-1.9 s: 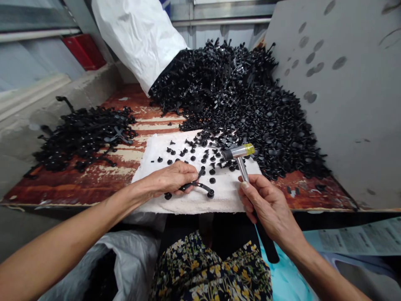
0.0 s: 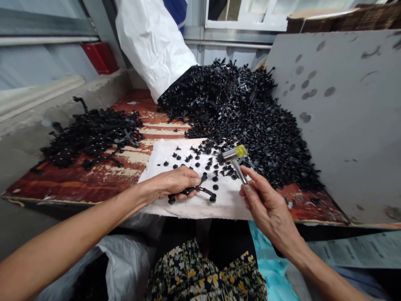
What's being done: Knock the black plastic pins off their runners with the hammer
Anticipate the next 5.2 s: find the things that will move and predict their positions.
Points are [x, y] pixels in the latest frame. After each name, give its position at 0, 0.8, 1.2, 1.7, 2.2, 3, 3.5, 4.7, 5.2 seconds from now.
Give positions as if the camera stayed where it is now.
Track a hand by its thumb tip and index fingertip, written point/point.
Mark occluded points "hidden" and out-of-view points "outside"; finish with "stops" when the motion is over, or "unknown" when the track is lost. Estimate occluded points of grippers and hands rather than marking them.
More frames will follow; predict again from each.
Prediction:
hammer with yellow and black tips: [244, 180] [255, 180] [259, 179] [265, 180] [256, 204] [235, 208] [235, 213] [254, 211] [254, 209]
black plastic runner with pins: hidden hidden hidden [217, 153] [220, 205] [211, 201] [211, 197] stops
right hand: [245, 187]/[239, 169] [253, 177]/[252, 171] [257, 176]/[255, 171] [260, 176]/[253, 179] [238, 198]/[239, 204] [223, 202]/[219, 198] [223, 206]/[219, 203] [243, 205]/[238, 203] [244, 205]/[237, 202]

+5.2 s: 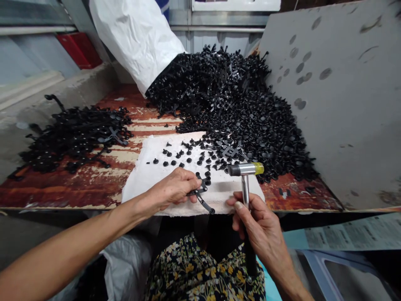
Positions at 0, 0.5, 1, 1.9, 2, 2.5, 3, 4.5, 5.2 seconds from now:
hammer with yellow and black tips: [246, 203] [251, 191] [245, 191] [233, 187] [231, 185] [245, 187] [245, 184] [237, 183] [236, 174]
black plastic runner with pins: [199, 192] [199, 192] [198, 192] [208, 193] [206, 191] [196, 182] [194, 174] stops
left hand: [201, 181]/[199, 191] [200, 183]/[197, 190] [199, 184]/[196, 192] [203, 179]/[197, 180] [205, 182]/[197, 183] [200, 171]/[196, 169] [196, 169]/[194, 166] stops
right hand: [236, 200]/[230, 196] [253, 203]/[241, 175] [251, 205]/[236, 179] [220, 187]/[220, 191] [218, 185]/[219, 190] [236, 184]/[234, 189] [238, 183]/[235, 188] [238, 187]/[229, 174] [249, 188]/[229, 164]

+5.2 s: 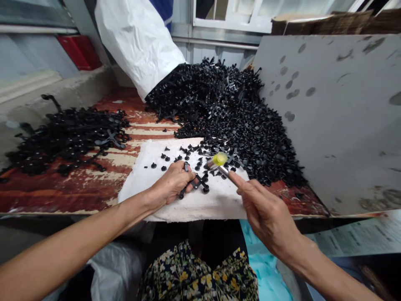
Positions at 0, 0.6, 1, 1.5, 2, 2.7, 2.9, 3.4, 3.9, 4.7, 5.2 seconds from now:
hammer with yellow and black tips: [234, 181] [236, 185] [245, 176] [233, 180] [244, 182] [234, 181] [234, 180] [235, 180] [234, 181] [226, 162] [220, 167]
left hand: [194, 174]/[193, 171] [195, 174]/[193, 171] [196, 174]/[194, 171] [195, 175]/[194, 173] [197, 175]/[193, 177] [194, 170]/[187, 177] [194, 170]/[188, 179] [195, 170]/[190, 179] [194, 170]/[187, 178] [193, 169]/[185, 175] [192, 171]/[183, 175]
right hand: [247, 194]/[228, 171] [245, 195]/[227, 174] [249, 192]/[233, 167] [245, 194]/[226, 173] [247, 190]/[235, 170] [237, 186]/[227, 172] [238, 185]/[227, 172] [238, 186]/[226, 173] [238, 186]/[226, 172] [232, 177]/[215, 158] [230, 179]/[213, 162]

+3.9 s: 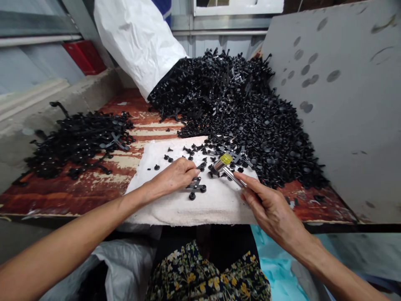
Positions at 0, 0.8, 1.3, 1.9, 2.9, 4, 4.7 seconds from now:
hammer with yellow and black tips: [241, 183] [231, 164] [224, 169] [233, 178] [246, 181] [242, 185] [237, 157]
black plastic runner with pins: [194, 185] [193, 184] [192, 184] [201, 185] [197, 176] stops
right hand: [245, 190]/[232, 174] [238, 180]/[219, 159] [235, 182]/[217, 163] [222, 178]/[226, 182] [238, 181]/[239, 182] [239, 182]/[230, 181] [237, 168]/[222, 146]

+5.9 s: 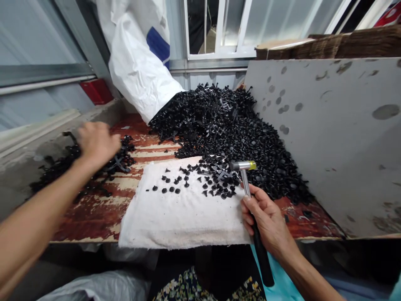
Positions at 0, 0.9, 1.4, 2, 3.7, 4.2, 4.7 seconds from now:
hammer with yellow and black tips: [248, 196] [254, 200] [254, 198] [263, 203] hidden hidden [209, 235]
black plastic runner with pins: [221, 174] [221, 167] [215, 174] [236, 206] [143, 198] stops
left hand: [126, 135]/[122, 139] [217, 162]/[211, 160] [213, 170]/[208, 165] [241, 221]/[228, 208] [147, 189]/[142, 199] [148, 190]/[141, 198] [145, 192]/[137, 199]
right hand: [242, 193]/[240, 187] [242, 199]/[244, 196] [246, 192]/[251, 194] [251, 198]/[252, 191] unknown

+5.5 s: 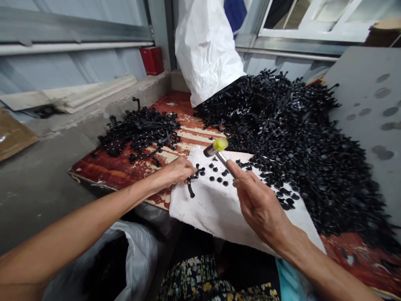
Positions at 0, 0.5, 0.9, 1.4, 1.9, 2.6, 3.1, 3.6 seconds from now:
hammer with yellow and black tips: [233, 172] [225, 176] [233, 174] [235, 178] [256, 195] [259, 192] stops
black plastic runner with pins: [191, 177] [190, 178] [199, 187] [208, 187] [203, 177] stops
left hand: [194, 172]/[187, 177] [193, 172]/[187, 178] [206, 179]/[195, 186] [211, 183]/[200, 180] [209, 176]/[200, 175] stops
right hand: [238, 187]/[223, 163] [236, 190]/[219, 170] [224, 177]/[222, 176] [221, 177]/[226, 179] [248, 194]/[253, 205] [252, 193]/[257, 206] [252, 194]/[256, 206] [252, 194]/[254, 204]

